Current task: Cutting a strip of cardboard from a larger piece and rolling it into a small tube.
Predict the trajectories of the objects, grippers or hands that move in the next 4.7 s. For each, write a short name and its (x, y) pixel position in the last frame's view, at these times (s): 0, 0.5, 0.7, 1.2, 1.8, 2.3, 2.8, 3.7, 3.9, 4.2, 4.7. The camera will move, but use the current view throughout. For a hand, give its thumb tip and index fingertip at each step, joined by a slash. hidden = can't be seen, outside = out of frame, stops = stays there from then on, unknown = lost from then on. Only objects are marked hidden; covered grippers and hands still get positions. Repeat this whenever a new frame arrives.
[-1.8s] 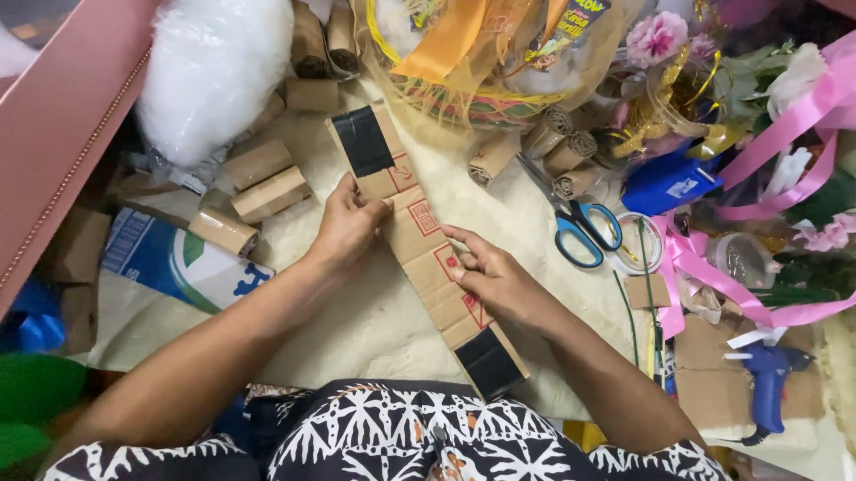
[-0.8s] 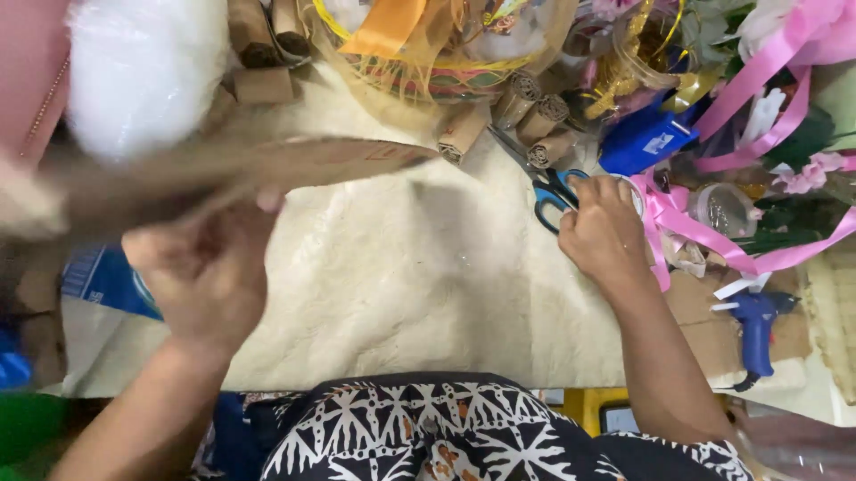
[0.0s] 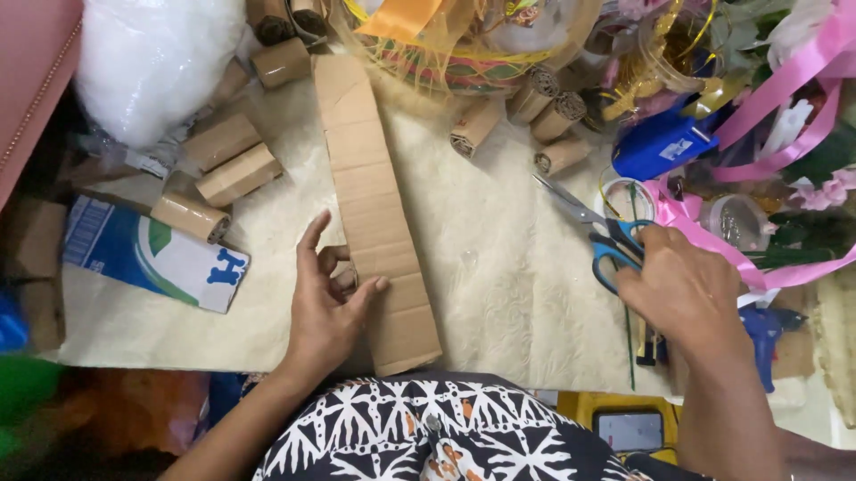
long cardboard strip with red printed symbols: (373, 214) (355, 109) (375, 91) (371, 90) (370, 93) (369, 92) (371, 101) (374, 105) (368, 100) (374, 106) (372, 112)
blue and black scissors: (602, 230) (567, 299) (529, 293) (515, 273) (513, 269) (512, 268) (513, 276) (520, 286) (519, 282) stops
left hand: (380, 282)/(328, 218) (395, 192)/(378, 152) (412, 155)/(388, 118) (408, 160)/(387, 126) (409, 168)/(389, 132) (412, 170)/(391, 134) (416, 182)/(392, 138) (420, 189)/(398, 143) (422, 195)/(401, 148) (425, 201)/(407, 155) (424, 200)/(409, 161)
right hand: (630, 271)/(649, 257) (563, 332)/(560, 326) (523, 327)/(518, 320) (513, 309)/(508, 303) (509, 305)/(507, 303) (514, 303)/(504, 303) (497, 320)/(508, 301) (502, 317)/(526, 324) (500, 322)/(524, 325) (493, 311)/(526, 313) (494, 314)/(515, 308)

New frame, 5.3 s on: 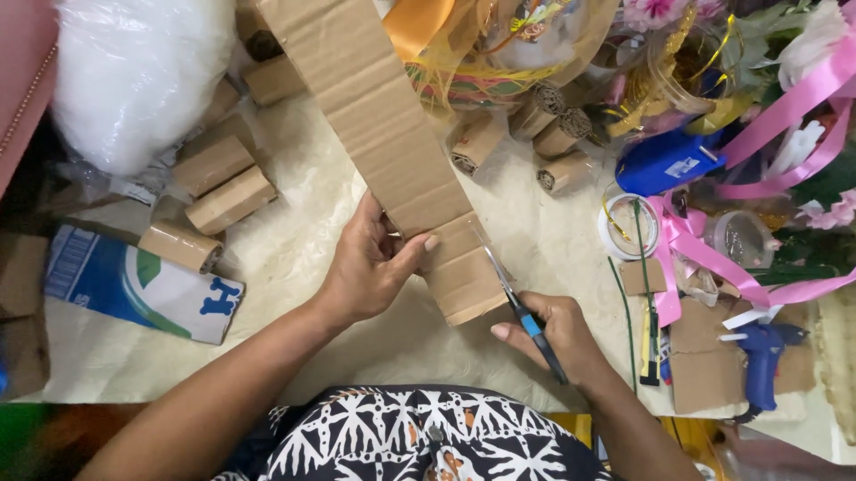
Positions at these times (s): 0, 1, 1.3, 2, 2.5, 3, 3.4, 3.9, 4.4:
long cardboard strip with red printed symbols: (383, 140) (396, 166) (387, 165) (398, 177) (419, 206) (417, 204) (431, 219) (442, 235) (440, 245)
left hand: (433, 236)/(420, 199) (434, 240)/(429, 219) (442, 251)/(442, 229) (449, 255)/(446, 241) (443, 245)/(437, 247) (446, 250)/(444, 245) (454, 258)/(445, 266) (459, 253)/(452, 255) (460, 243)/(449, 259)
right hand: (496, 330)/(520, 336) (503, 342)/(519, 348) (496, 342)/(494, 301) (485, 341)/(507, 318) (506, 332)/(492, 310) (508, 323)/(493, 309) (492, 324)/(501, 329) (486, 328)/(509, 330) (488, 317)/(499, 325)

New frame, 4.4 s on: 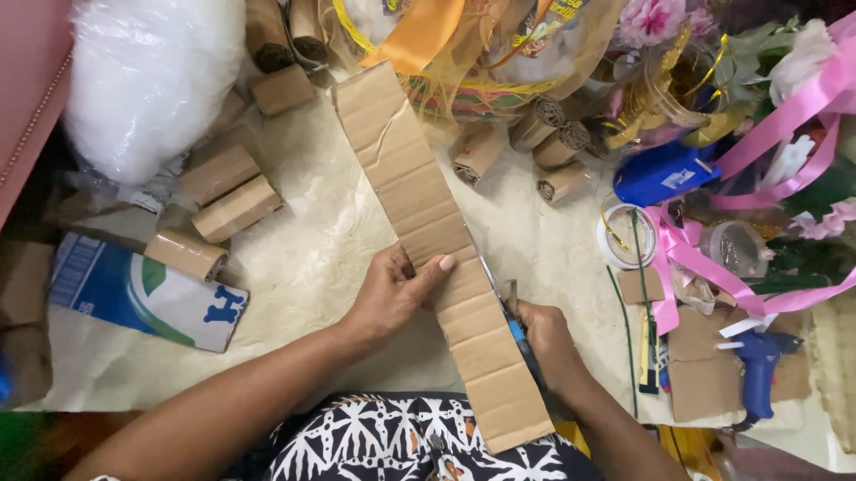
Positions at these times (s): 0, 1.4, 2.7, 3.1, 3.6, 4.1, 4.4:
long cardboard strip with red printed symbols: (441, 254) (456, 274) (392, 202) (394, 198) (393, 231) (381, 222) (381, 240)
blue and black scissors: (507, 311) (501, 289) (556, 228) (548, 223) stops
piece of black tape: hidden hidden hidden hidden (485, 332) (446, 315) (479, 336)
left hand: (461, 252)/(450, 267) (464, 269)/(458, 275) (398, 208)/(400, 192) (406, 209)/(406, 192) (382, 200)/(382, 176) (352, 179)/(300, 142) (311, 125)/(305, 121)
right hand: (488, 325)/(499, 333) (490, 315)/(510, 316) (541, 252)/(575, 215) (528, 319)/(512, 264) (502, 354)/(462, 308) (474, 336)/(431, 291) (490, 342)/(458, 315)

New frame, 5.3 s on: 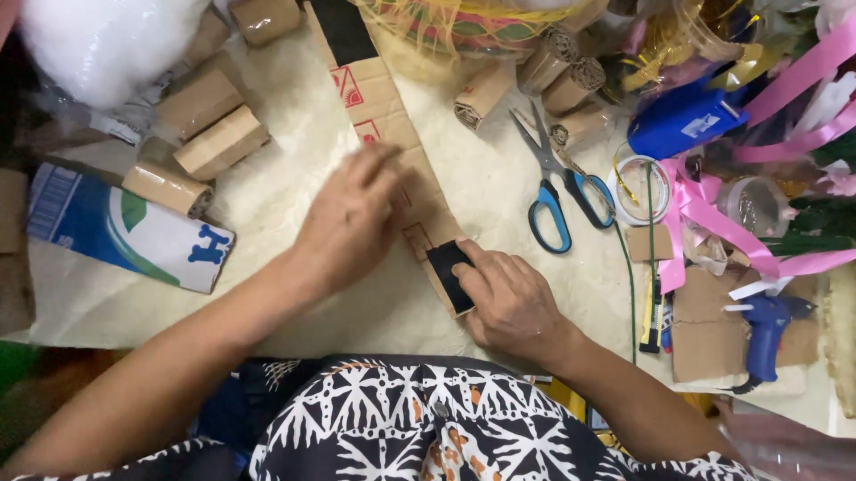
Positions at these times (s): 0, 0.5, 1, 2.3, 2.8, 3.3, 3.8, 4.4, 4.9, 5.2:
piece of black tape: (451, 275) (449, 274) (447, 277) (447, 275) (444, 277) (455, 284) (455, 284) (455, 284) (445, 294) (445, 294)
left hand: (400, 209)/(410, 178) (433, 282)/(437, 256) (434, 301)/(433, 237) (437, 304)/(436, 232) (438, 303)/(437, 232) (438, 297)/(436, 235) (454, 250)/(448, 237) (456, 254)/(448, 238) (447, 272)/(436, 267) (448, 263)/(441, 260)
right hand: (482, 295)/(455, 265) (464, 298)/(451, 277) (457, 262)/(459, 244) (454, 256)/(462, 241) (455, 254)/(460, 247) (480, 227)/(451, 219) (459, 221)/(446, 207) (452, 219)/(439, 199) (422, 192)/(409, 159) (399, 185)/(386, 146)

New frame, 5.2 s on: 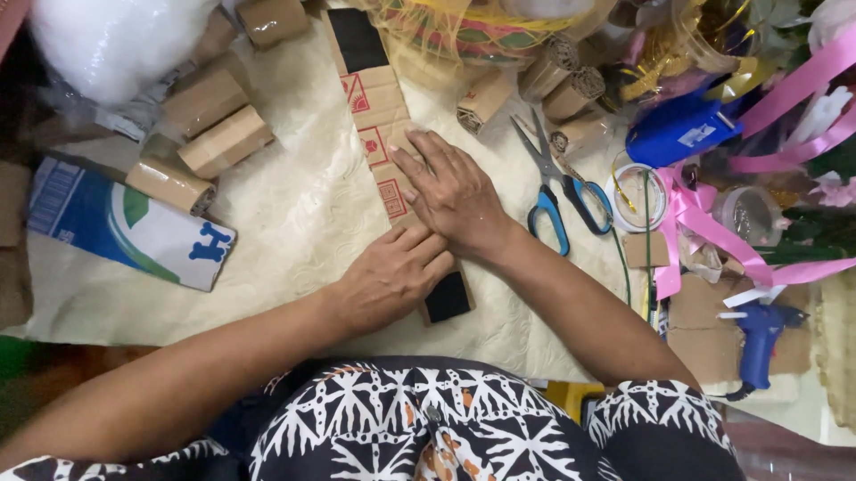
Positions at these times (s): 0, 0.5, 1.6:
long cardboard strip with red printed symbols: (397, 163) (398, 166) (411, 176)
piece of black tape: (447, 297) (451, 306) (475, 233)
left hand: (450, 266)/(443, 263) (448, 288)/(439, 287) (436, 230)/(442, 242)
right hand: (403, 188)/(391, 149) (403, 188)/(389, 149) (489, 184)/(437, 178)

